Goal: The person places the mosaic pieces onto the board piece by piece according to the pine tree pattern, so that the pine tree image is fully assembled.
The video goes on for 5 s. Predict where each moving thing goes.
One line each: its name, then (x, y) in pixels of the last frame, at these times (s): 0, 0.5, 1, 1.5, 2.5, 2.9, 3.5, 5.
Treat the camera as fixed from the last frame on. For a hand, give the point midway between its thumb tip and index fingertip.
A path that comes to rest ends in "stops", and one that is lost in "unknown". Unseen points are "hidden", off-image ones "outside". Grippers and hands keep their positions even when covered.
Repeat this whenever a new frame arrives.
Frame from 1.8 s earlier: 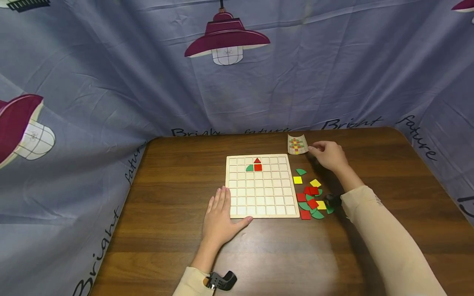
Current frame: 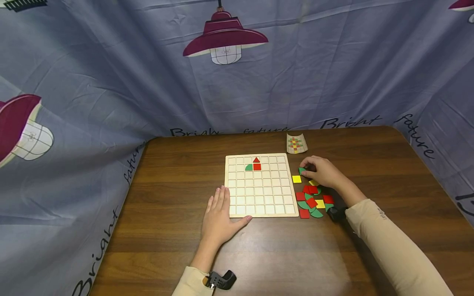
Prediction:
green quarter-circle tile: (302, 171) (301, 171) (281, 162) (267, 163) (264, 167) stops
right hand: (306, 171) (306, 170) (286, 160) (271, 162) (267, 168) (268, 167) (303, 155) (331, 209)

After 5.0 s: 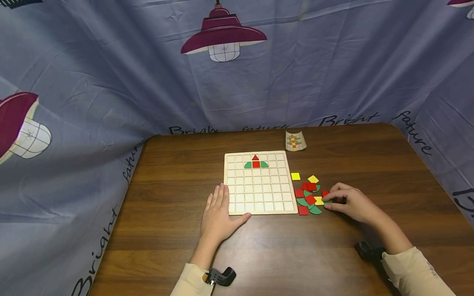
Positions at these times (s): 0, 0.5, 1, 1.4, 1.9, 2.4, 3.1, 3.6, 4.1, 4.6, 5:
green quarter-circle tile: (327, 203) (329, 201) (328, 202) (330, 200) (330, 198) (330, 199) (329, 199) (307, 185) (273, 173) (252, 170) (245, 170)
right hand: (329, 206) (333, 204) (333, 205) (335, 203) (334, 202) (336, 202) (333, 201) (311, 190) (275, 176) (254, 172) (246, 175)

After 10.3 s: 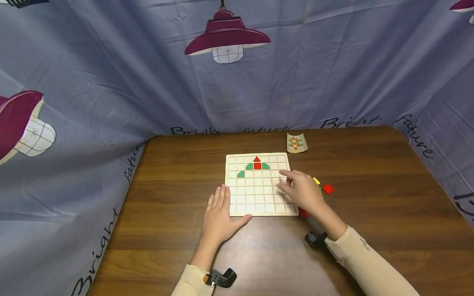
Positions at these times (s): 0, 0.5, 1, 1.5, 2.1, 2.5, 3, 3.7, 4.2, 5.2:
red square tile: (328, 189) (328, 189) (328, 190) (328, 190) (325, 188) (320, 178) (289, 166) (257, 168) (252, 171) (250, 174)
right hand: (284, 180) (336, 187) (337, 194) (334, 192) (332, 190) (328, 178) (294, 166) (261, 167) (256, 170) (253, 174)

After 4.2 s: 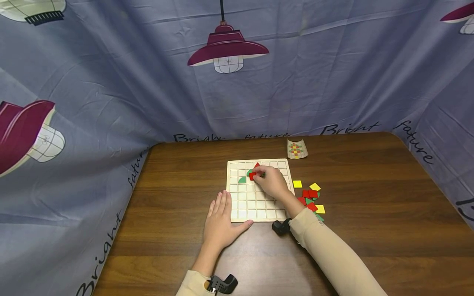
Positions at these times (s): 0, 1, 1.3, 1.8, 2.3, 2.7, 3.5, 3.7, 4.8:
yellow square tile: (297, 184) (297, 184) (297, 184) (297, 184) (297, 184) (297, 184) (298, 185) (299, 185) (276, 175)
right hand: (257, 175) (254, 180) (254, 181) (254, 182) (261, 177) (289, 176) (303, 187) (304, 187) (280, 175)

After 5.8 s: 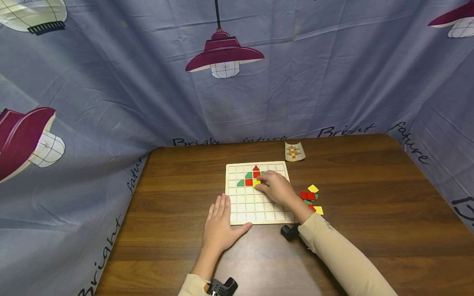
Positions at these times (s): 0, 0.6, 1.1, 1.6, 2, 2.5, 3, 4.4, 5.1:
right hand: (260, 184) (261, 184) (260, 183) (261, 183) (260, 182) (261, 181) (261, 182) (308, 179) (317, 199)

